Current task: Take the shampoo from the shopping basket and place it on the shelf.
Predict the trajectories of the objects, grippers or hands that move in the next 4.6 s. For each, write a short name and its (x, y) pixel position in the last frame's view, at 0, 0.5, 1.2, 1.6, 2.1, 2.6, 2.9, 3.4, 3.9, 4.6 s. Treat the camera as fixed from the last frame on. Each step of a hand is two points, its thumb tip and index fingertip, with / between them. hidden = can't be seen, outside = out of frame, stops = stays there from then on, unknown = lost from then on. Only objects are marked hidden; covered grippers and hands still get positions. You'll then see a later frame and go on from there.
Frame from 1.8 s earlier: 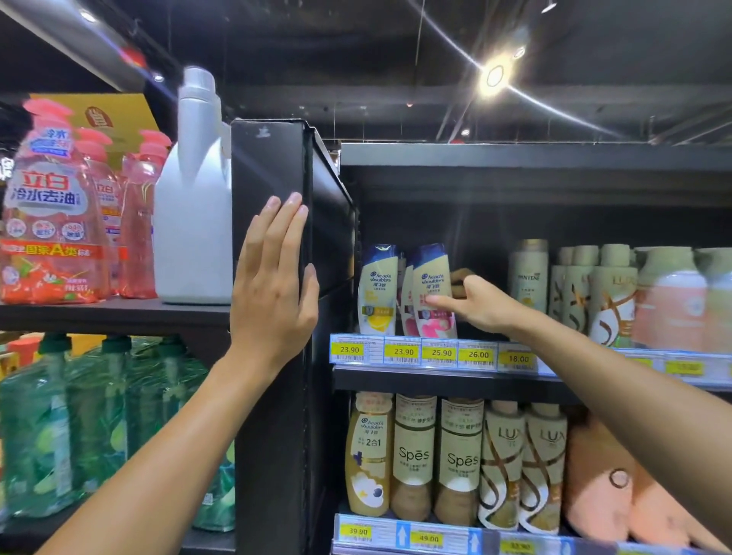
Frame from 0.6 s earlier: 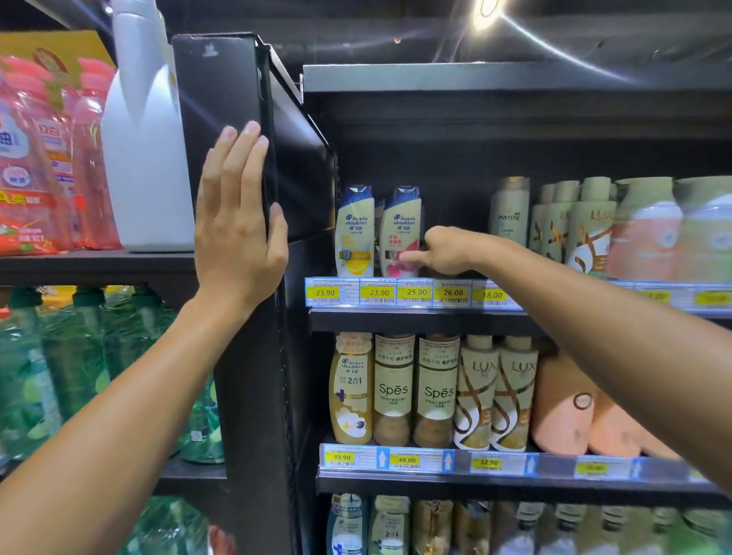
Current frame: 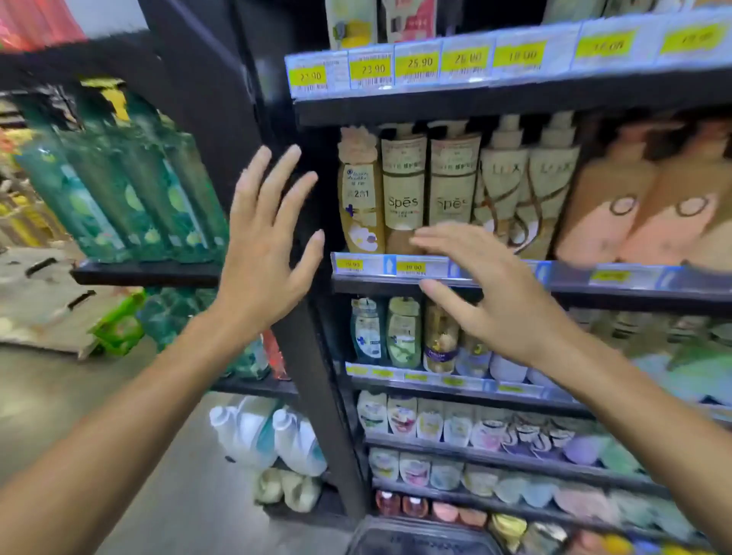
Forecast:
left hand: (315, 230)/(306, 176) (357, 536)/(354, 502) outside outside outside outside outside outside outside outside
right hand: (425, 283)/(417, 244) (447, 527)/(444, 504) outside outside outside outside outside outside outside outside

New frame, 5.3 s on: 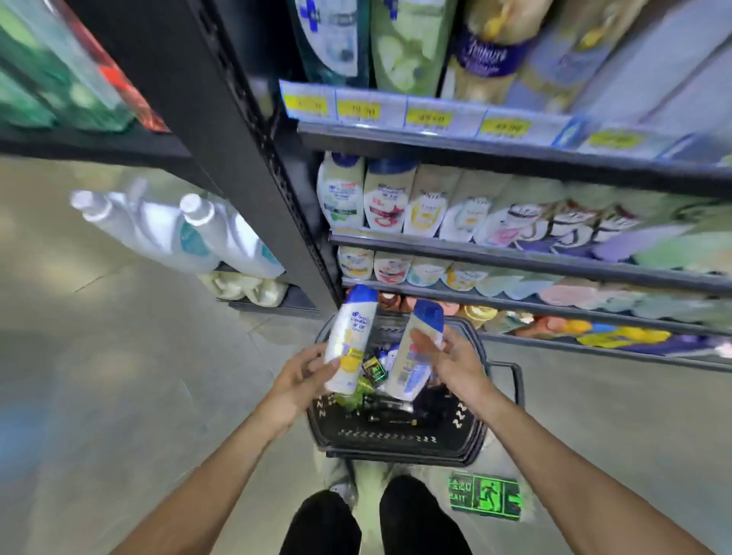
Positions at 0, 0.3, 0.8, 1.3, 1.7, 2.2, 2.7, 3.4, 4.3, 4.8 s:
white shampoo bottle with yellow label: (350, 340) (352, 294) hidden hidden hidden hidden hidden hidden hidden hidden
white shampoo bottle with pink label: (414, 350) (456, 295) hidden hidden hidden hidden hidden hidden hidden hidden
left hand: (335, 367)/(340, 358) (323, 337)/(334, 298) unknown
right hand: (413, 342)/(412, 334) (462, 263)/(457, 277) unknown

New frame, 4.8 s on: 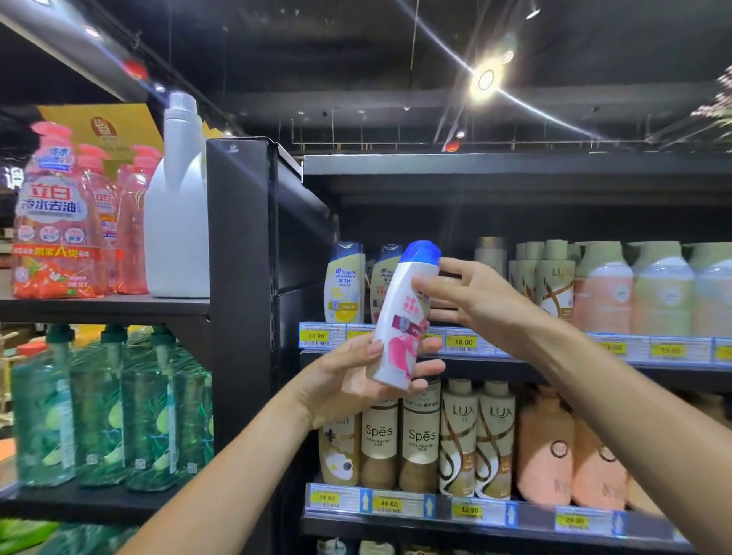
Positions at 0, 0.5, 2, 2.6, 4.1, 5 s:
white shampoo bottle with pink label: (406, 315) (413, 260) (384, 284) stops
left hand: (396, 343)/(428, 331) (277, 254)/(268, 216) (273, 272)/(261, 224) (283, 302)/(276, 250) outside outside
right hand: (415, 282)/(405, 274) (414, 239)/(428, 212) (378, 311)/(394, 307) (399, 338)/(399, 325) outside outside

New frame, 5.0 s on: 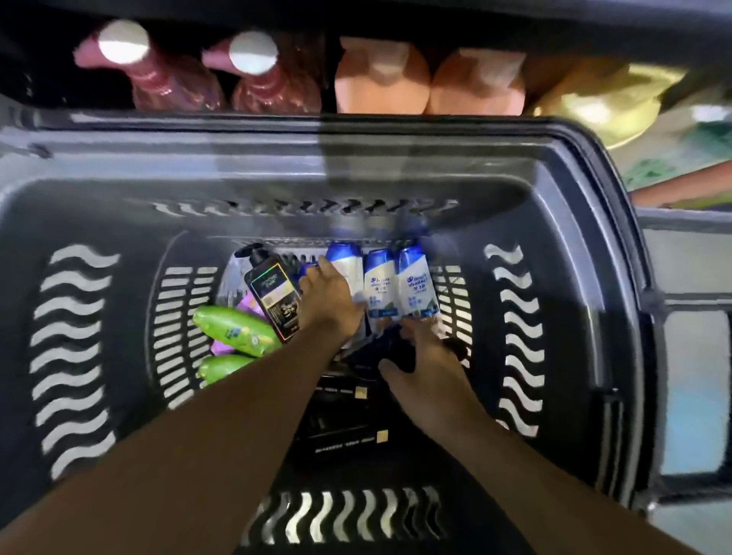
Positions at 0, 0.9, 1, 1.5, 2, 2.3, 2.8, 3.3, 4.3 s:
white shampoo bottle with blue label: (347, 281) (330, 309) (323, 315) (290, 328) hidden hidden hidden hidden hidden
white shampoo bottle with almond label: (416, 284) (402, 275) (402, 278) (403, 294) hidden hidden hidden hidden hidden
left hand: (365, 296)/(317, 259) (355, 322)/(319, 294) (349, 330)/(316, 303) (329, 344)/(279, 294) unknown
right hand: (384, 360)/(394, 320) (388, 301)/(418, 286) (384, 305)/(415, 288) (371, 321)/(423, 251) unknown

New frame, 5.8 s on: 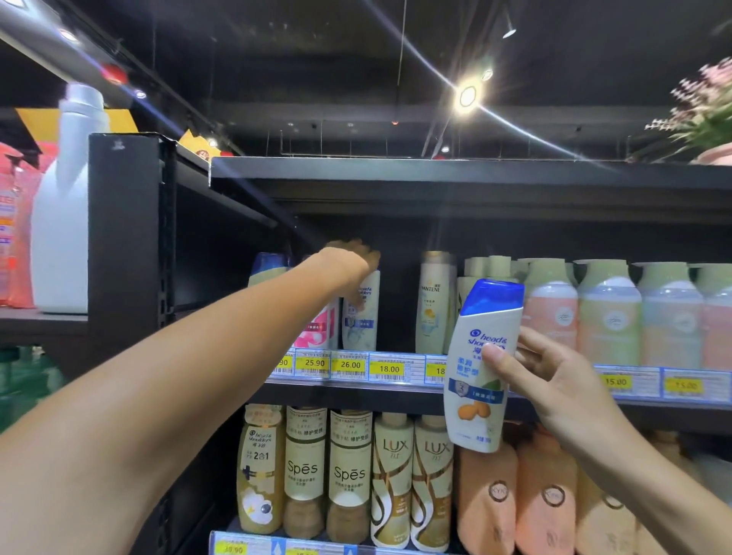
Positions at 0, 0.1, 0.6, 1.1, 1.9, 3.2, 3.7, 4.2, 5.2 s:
white shampoo bottle with almond label: (483, 365) (484, 366) (478, 306) (441, 277) (414, 308) (407, 305) (407, 305) hidden hidden
left hand: (360, 306)/(371, 260) (358, 306)/(369, 259) (374, 272)/(376, 249) (273, 369)/(277, 345) (266, 371)/(278, 342) (272, 369)/(282, 344) outside outside outside
right hand: (492, 354)/(477, 332) (493, 356)/(477, 332) (479, 302)/(468, 284) (432, 271)/(433, 253) (411, 305)/(417, 301) (398, 324)/(411, 322) outside outside outside

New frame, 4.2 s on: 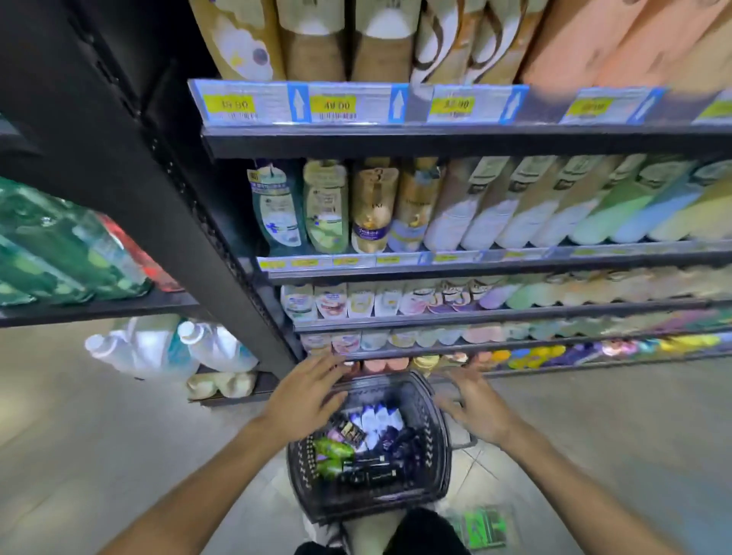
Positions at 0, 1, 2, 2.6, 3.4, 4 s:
white shampoo bottle with blue label: (368, 421) (368, 421) (374, 419) (367, 426) (365, 422) (354, 428)
left hand: (346, 392)/(345, 371) (367, 453)/(363, 441) (381, 428)/(365, 415) (373, 439)/(370, 429) (375, 432)/(371, 421) (358, 442)/(352, 426)
right hand: (434, 397)/(433, 371) (395, 453)/(395, 437) (389, 446)/(386, 433) (382, 422)/(385, 411) (376, 423)/(384, 410) (383, 414)/(390, 403)

